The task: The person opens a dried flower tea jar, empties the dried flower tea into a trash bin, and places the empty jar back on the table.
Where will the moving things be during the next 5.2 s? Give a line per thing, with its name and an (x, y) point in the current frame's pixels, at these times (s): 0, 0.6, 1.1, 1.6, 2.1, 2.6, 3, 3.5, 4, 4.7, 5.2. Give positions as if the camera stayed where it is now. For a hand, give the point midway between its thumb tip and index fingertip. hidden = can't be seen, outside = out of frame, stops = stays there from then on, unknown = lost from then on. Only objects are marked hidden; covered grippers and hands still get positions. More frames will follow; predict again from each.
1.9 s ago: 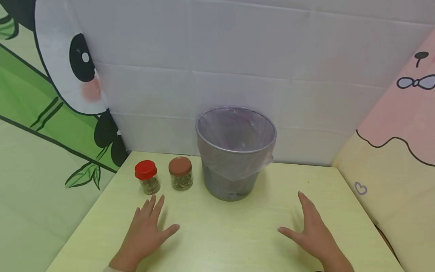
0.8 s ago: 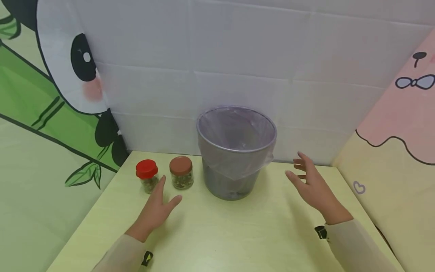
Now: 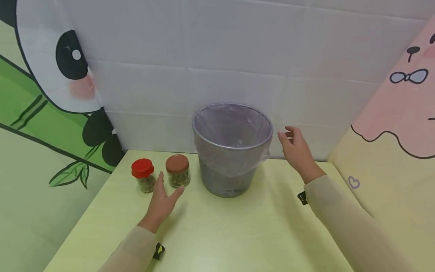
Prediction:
glass jar of dried flower tea (brown-lidded): (179, 177) (179, 177) (179, 177) (178, 171) (177, 170) (177, 171) (177, 171) (176, 172) (181, 170) (186, 185) (193, 189)
brown jar lid: (177, 163) (177, 163) (177, 163) (176, 158) (176, 158) (176, 159) (175, 159) (176, 160) (180, 157) (185, 172) (192, 176)
left hand: (166, 177) (168, 173) (166, 171) (173, 163) (172, 162) (174, 163) (174, 163) (173, 164) (178, 162) (183, 176) (191, 181)
right hand: (276, 128) (269, 117) (262, 115) (256, 116) (258, 121) (257, 121) (258, 121) (256, 121) (256, 119) (258, 124) (256, 124)

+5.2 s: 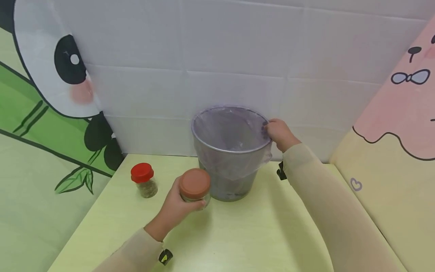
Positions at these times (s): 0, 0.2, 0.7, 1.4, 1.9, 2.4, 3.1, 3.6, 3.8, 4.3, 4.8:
glass jar of dried flower tea (brown-lidded): (196, 196) (200, 199) (206, 203) (210, 209) (215, 206) (212, 203) (221, 212) (215, 207) (216, 207) (220, 209) (222, 211)
brown jar lid: (195, 183) (199, 185) (206, 188) (211, 195) (215, 191) (212, 189) (227, 202) (227, 203) (229, 204) (232, 205) (235, 204)
left hand: (193, 187) (197, 189) (204, 193) (208, 198) (212, 193) (211, 192) (223, 204) (219, 204) (220, 204) (221, 206) (223, 206)
right hand: (258, 126) (258, 123) (262, 120) (271, 128) (270, 147) (272, 165) (253, 178) (241, 186) (235, 187) (226, 189) (220, 193)

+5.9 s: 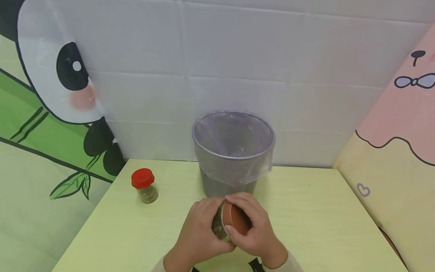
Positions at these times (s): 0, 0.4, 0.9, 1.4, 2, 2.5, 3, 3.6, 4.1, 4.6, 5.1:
right hand: (221, 211) (220, 211) (224, 201) (218, 201) (215, 211) (214, 217) (216, 208) (219, 201) (215, 205) (215, 211) (216, 212)

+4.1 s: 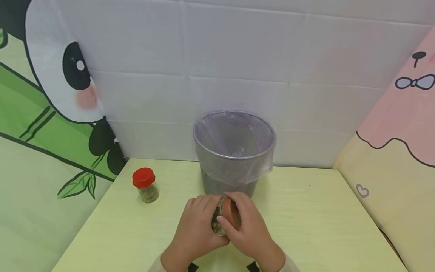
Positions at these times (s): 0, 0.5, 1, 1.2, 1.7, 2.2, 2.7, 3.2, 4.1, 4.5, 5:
brown jar lid: (231, 214) (232, 219) (234, 219) (234, 220) (236, 226) (247, 223) (255, 219) (264, 212) (260, 217) (265, 203) (272, 184)
left hand: (220, 214) (223, 220) (224, 220) (225, 221) (227, 225) (224, 227) (223, 224) (223, 221) (224, 222) (224, 222) (227, 219)
right hand: (216, 205) (216, 211) (217, 212) (217, 213) (218, 219) (230, 219) (237, 212) (246, 206) (243, 213) (249, 202) (258, 181)

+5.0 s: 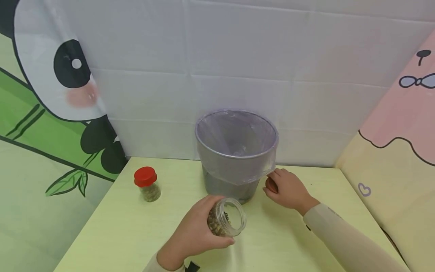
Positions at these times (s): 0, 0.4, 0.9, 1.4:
brown jar lid: (273, 184) (278, 173) (282, 167) (278, 168)
right hand: (258, 181) (268, 176) (271, 167) (267, 171)

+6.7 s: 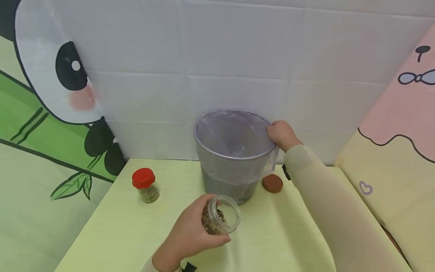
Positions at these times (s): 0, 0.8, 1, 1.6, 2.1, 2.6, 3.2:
glass jar of dried flower tea (brown-lidded): (220, 216) (208, 198) (202, 194) (186, 150) (184, 123) (188, 109) (189, 111)
left hand: (219, 216) (207, 198) (202, 194) (185, 152) (182, 126) (185, 114) (183, 112)

